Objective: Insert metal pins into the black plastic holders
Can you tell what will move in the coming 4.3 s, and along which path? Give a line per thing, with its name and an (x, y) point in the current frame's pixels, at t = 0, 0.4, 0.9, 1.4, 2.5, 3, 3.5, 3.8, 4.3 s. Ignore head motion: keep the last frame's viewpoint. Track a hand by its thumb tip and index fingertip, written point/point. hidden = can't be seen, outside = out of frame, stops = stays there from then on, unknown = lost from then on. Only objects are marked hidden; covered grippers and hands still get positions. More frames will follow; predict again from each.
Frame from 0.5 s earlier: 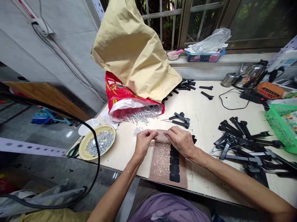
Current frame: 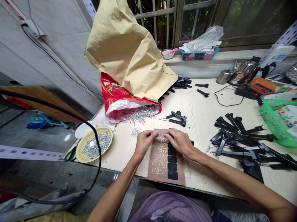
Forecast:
black plastic holder with metal pin: (185, 140) (197, 133) (194, 140) (200, 139) (200, 141) (197, 143) stops
left hand: (158, 133)/(158, 135) (161, 134)/(159, 128) (161, 137)/(159, 129) (172, 134)/(173, 132) (176, 132)/(174, 133) (176, 132)/(174, 135) stops
right hand: (166, 135)/(166, 137) (178, 131)/(178, 132) (181, 144)/(179, 145) (187, 132)/(184, 132) (183, 137)/(180, 135) (182, 137)/(180, 137) stops

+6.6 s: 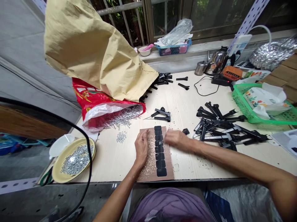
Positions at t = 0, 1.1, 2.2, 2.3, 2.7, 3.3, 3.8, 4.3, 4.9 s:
black plastic holder with metal pin: (178, 135) (183, 144) hidden hidden (198, 144) stops
black plastic holder with metal pin: (162, 112) (162, 112) (156, 117) (157, 120) (162, 134) (171, 139) stops
left hand: (146, 132)/(149, 129) (145, 133)/(149, 131) (122, 133)/(125, 135) (123, 133)/(125, 134) (136, 133)/(139, 133) (143, 135)/(145, 133) (146, 137)/(147, 138) (147, 137)/(149, 139) (148, 137)/(150, 138)
right hand: (165, 141)/(165, 143) (171, 151)/(174, 152) (154, 120)/(150, 119) (153, 122)/(149, 121) (148, 134)/(145, 132) (154, 137)/(152, 135) (155, 138)/(154, 139) stops

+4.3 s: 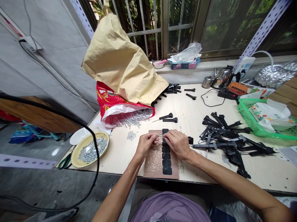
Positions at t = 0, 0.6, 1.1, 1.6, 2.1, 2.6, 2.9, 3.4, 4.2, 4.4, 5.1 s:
left hand: (158, 135)/(159, 137) (159, 135)/(160, 137) (160, 134)/(160, 138) (161, 134)/(161, 139) (160, 132)/(160, 139) (161, 133)/(160, 139) (161, 133)/(161, 140) (161, 134)/(161, 141) (161, 133)/(160, 141) stops

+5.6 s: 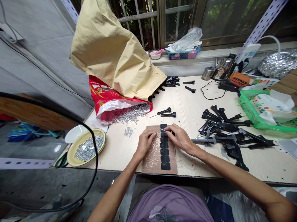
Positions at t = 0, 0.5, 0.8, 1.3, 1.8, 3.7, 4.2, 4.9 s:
black plastic holder with metal pin: (181, 136) (182, 138) (182, 139) (179, 139) (180, 139) (183, 127) (181, 139) (180, 138)
left hand: (157, 133)/(158, 135) (154, 138)/(157, 135) (158, 138)/(159, 137) (159, 133)/(160, 133) (160, 133)/(161, 132) (155, 132)/(153, 127) stops
right hand: (167, 133)/(164, 131) (173, 135)/(170, 134) (172, 137)/(170, 136) (166, 138)/(162, 135) (167, 138)/(164, 135) (170, 128)/(170, 129) (170, 140)/(170, 143) (168, 141)/(168, 143)

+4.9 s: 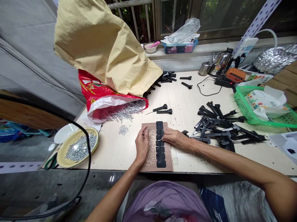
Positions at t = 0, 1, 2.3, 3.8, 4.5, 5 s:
black plastic holder with metal pin: (176, 136) (178, 139) (199, 149) hidden hidden hidden
black plastic holder with metal pin: (160, 108) (160, 108) (163, 112) (169, 126) (173, 129) (174, 129)
left hand: (148, 131)/(148, 126) (147, 131)/(147, 126) (130, 127)/(131, 128) (145, 122)/(145, 121) (149, 125)/(149, 125) (149, 127)/(150, 126)
right hand: (164, 138)/(163, 141) (165, 140)/(165, 143) (155, 110)/(156, 112) (153, 125)/(151, 124) (157, 128)/(156, 127) (156, 128)/(157, 129)

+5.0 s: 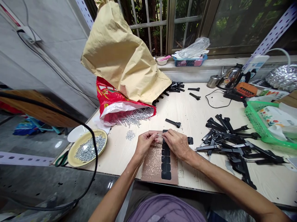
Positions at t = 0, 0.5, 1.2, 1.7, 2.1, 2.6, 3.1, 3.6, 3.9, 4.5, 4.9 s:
black plastic holder with metal pin: (181, 139) (177, 141) (184, 133) (182, 150) (183, 146) (185, 148) (183, 154) (207, 162) stops
black plastic holder: (173, 123) (173, 123) (173, 123) (173, 123) (173, 123) (173, 123) (173, 123) (172, 122) (171, 120) (173, 138) (173, 145)
left hand: (157, 134)/(158, 134) (158, 135)/(158, 135) (155, 136)/(151, 129) (155, 136)/(151, 130) (155, 136)/(151, 130) (155, 136)/(152, 130) (155, 136)/(151, 130) (154, 136)/(151, 130) (158, 133)/(156, 127) (168, 134)/(168, 136) (174, 143)/(175, 142)
right hand: (164, 137)/(164, 137) (163, 137)/(163, 140) (171, 140)/(171, 142) (171, 148)/(171, 151) (171, 152)/(171, 155) (172, 153)/(172, 154) (171, 156)/(172, 158) (180, 129)/(182, 129) (175, 126)/(175, 123) (171, 123)/(176, 132) (162, 137)/(167, 142)

